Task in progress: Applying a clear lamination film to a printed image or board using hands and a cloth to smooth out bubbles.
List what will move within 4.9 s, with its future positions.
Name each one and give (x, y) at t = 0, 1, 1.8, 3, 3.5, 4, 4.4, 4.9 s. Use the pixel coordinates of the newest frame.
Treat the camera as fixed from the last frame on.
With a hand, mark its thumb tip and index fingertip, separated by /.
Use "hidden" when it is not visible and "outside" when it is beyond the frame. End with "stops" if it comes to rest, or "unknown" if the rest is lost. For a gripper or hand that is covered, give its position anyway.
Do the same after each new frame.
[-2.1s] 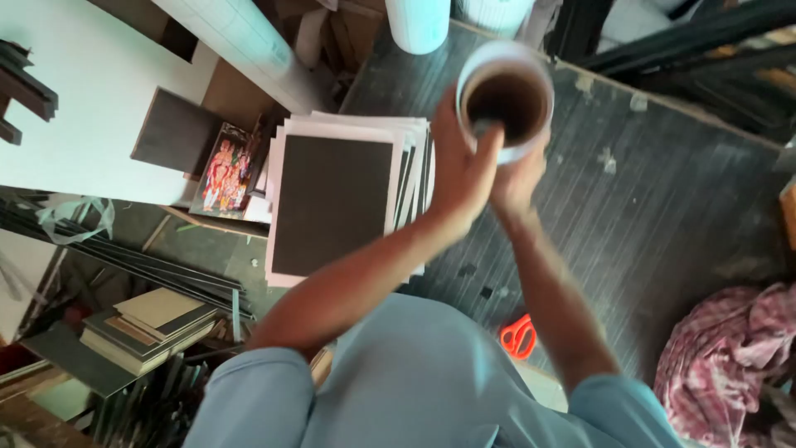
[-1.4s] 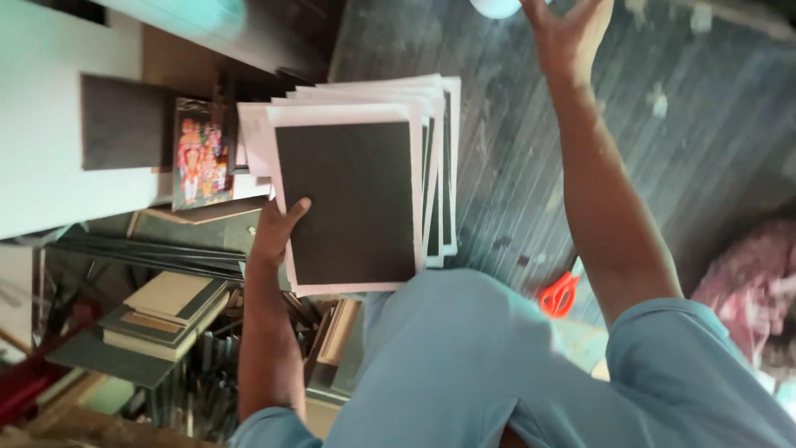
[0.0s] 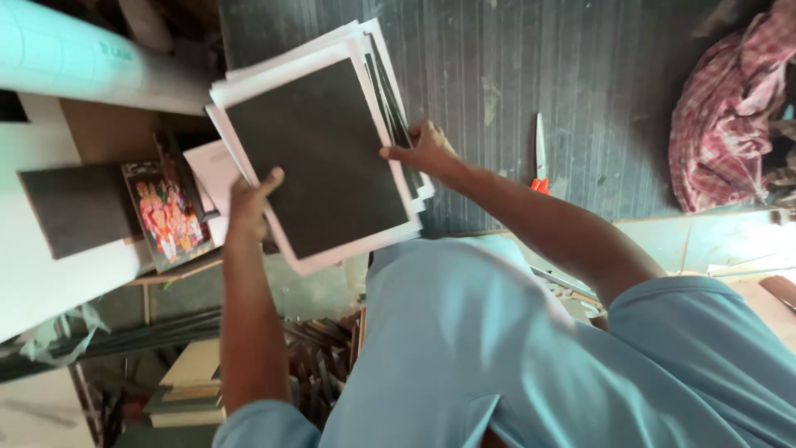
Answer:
stack of black boards and white sheets: (326, 149) (281, 158) (360, 106) stops
black-backed board with colourful deity print: (318, 159) (279, 172) (300, 159) (449, 69) hidden hidden hidden hidden
lamination sheet with green grid backing: (289, 72) (264, 94) (274, 85) (371, 67) (422, 98) (426, 107) (416, 72) (416, 72)
orange-handled scissors: (540, 172) (540, 172) (540, 172) (542, 182) (596, 155) stops
red and white checked cloth: (728, 118) (728, 118) (728, 118) (728, 118) (727, 138) outside outside outside
left hand: (282, 169)/(273, 159) (215, 207)/(217, 202) (235, 186)/(239, 188) (384, 119)/(383, 122) (473, 168)/(472, 163) (449, 143)/(437, 117) outside outside
right hand: (385, 153)/(413, 136) (365, 198)/(354, 193) (373, 195)/(386, 187) (565, 169)/(573, 159) (643, 135)/(701, 106) outside (712, 158)/outside (774, 93)/(793, 20)

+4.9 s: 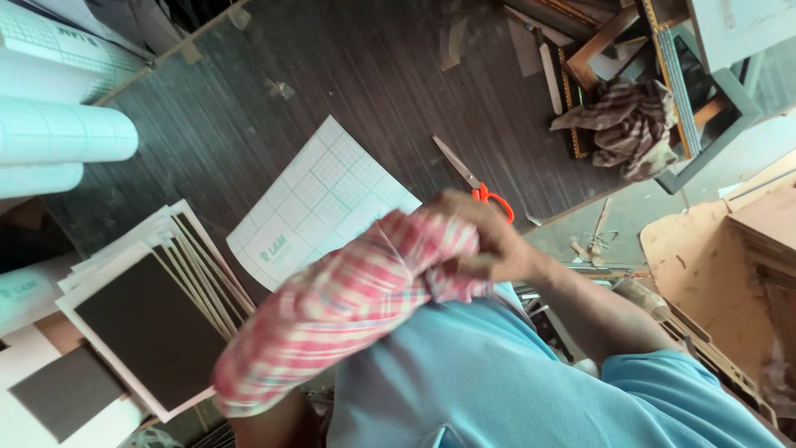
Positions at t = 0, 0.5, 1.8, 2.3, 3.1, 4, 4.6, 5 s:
lamination sheet with green grid backing: (317, 205) (317, 205) (322, 196) (374, 194) stops
red and white checked cloth: (348, 305) (350, 256) hidden hidden hidden hidden hidden hidden
brown checked cloth: (626, 124) (626, 124) (592, 122) (692, 248) (513, 247) (463, 258) (452, 193) (475, 261)
left hand: (420, 340)/(417, 312) (386, 248)/(370, 208) (297, 223)/(288, 209) (508, 235)/(509, 198) (478, 200)/(475, 211) (533, 283)/(522, 264) (384, 224)/(374, 202) (375, 249)/(374, 242)
right hand: (441, 284)/(414, 233) (406, 251)/(406, 215) (585, 122)/(612, 94) (679, 265)/(691, 247) (760, 320)/(740, 315) (481, 282)/(495, 254) (621, 248)/(613, 224) unknown

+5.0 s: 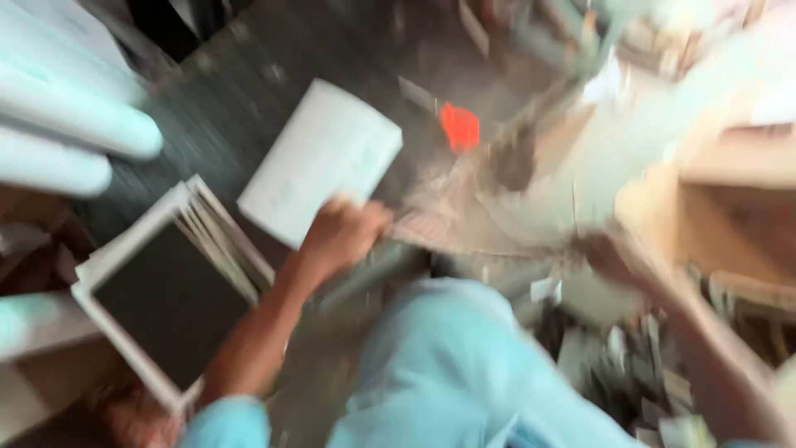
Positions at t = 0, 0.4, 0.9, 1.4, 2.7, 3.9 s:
lamination sheet with green grid backing: (321, 159) (321, 159) (295, 191) (313, 188) (334, 162) (297, 199)
brown checked cloth: (479, 212) (490, 203) (428, 249) (417, 246) (328, 201) (430, 236)
left hand: (375, 171)/(372, 166) (328, 191)/(326, 189) (289, 235)/(267, 237) (291, 241)/(268, 254) (310, 238)/(290, 243) (248, 256)/(251, 261)

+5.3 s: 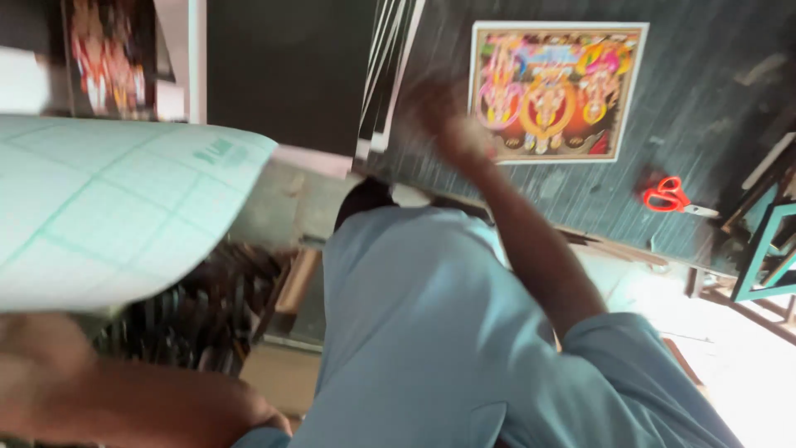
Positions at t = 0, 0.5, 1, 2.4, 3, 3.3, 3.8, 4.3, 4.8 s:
lamination sheet with green grid backing: hidden hidden (524, 81) (532, 87) (544, 79) (546, 83) (544, 73) (549, 68) (543, 67)
orange-handled scissors: (678, 202) (678, 202) (678, 202) (632, 210) (676, 228) (678, 226) (679, 222) (675, 224) (670, 223)
brown checked cloth: (429, 109) (541, 98) (710, 136) stops
right hand: (452, 132)/(448, 111) (549, 100)/(557, 74) (742, 226)/outside (663, 168)/(658, 156) (650, 183)/(660, 163) (641, 179)/(648, 167) stops

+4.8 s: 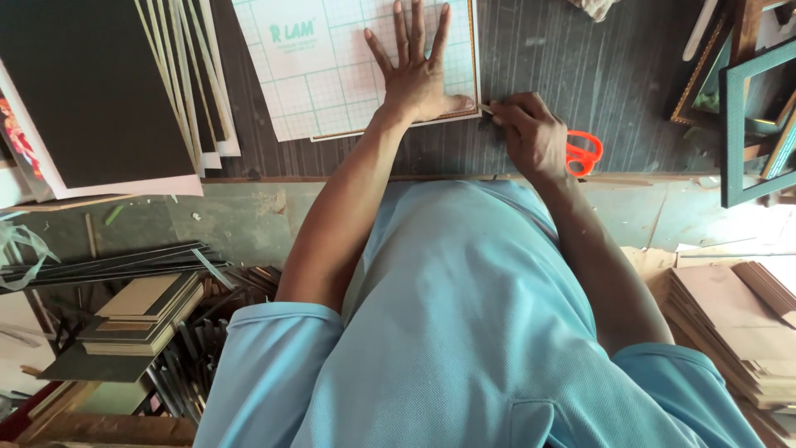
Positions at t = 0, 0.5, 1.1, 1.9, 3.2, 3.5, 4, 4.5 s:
lamination sheet with green grid backing: (354, 56) (354, 58) (361, 57) (361, 53) (372, 53) (370, 55) (368, 40) (365, 49)
orange-handled scissors: (567, 144) (569, 144) (563, 152) (568, 144) (568, 53) (567, 10) (576, 47) (600, 132)
left hand: (468, 110)/(443, 11) (470, 109)/(441, 11) (473, 110)/(450, 12) (470, 106)/(465, 102) (456, 111)/outside (456, 103)/outside outside outside
right hand: (498, 118)/(493, 108) (492, 116)/(489, 110) (497, 118)/(492, 109) (496, 117)/(491, 104) (489, 11)/(488, 1) outside (480, 36)/(492, 40) (536, 89)/(546, 82)

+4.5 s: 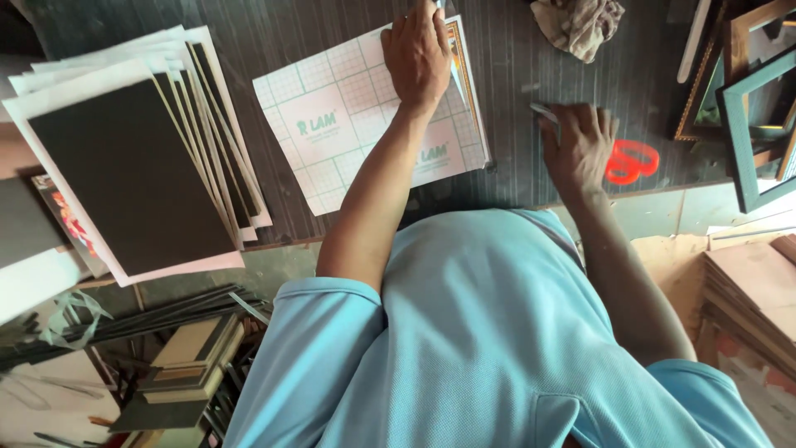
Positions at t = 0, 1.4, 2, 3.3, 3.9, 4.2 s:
lamination sheet with green grid backing: (367, 115) (360, 114) (360, 116) (372, 114) (361, 127) (334, 158)
orange-handled scissors: (609, 149) (597, 128) stops
left hand: (439, 10)/outside (435, 6)/(430, 8) (434, 9)/(428, 11) (438, 53)/(439, 14) (455, 178)/(455, 126) (414, 204)/(414, 197)
right hand: (537, 124)/(546, 116) (477, 152)/(473, 112) (468, 160)/(464, 108) (482, 173)/(476, 151) (468, 169)/(474, 167) (423, 207)/(433, 183)

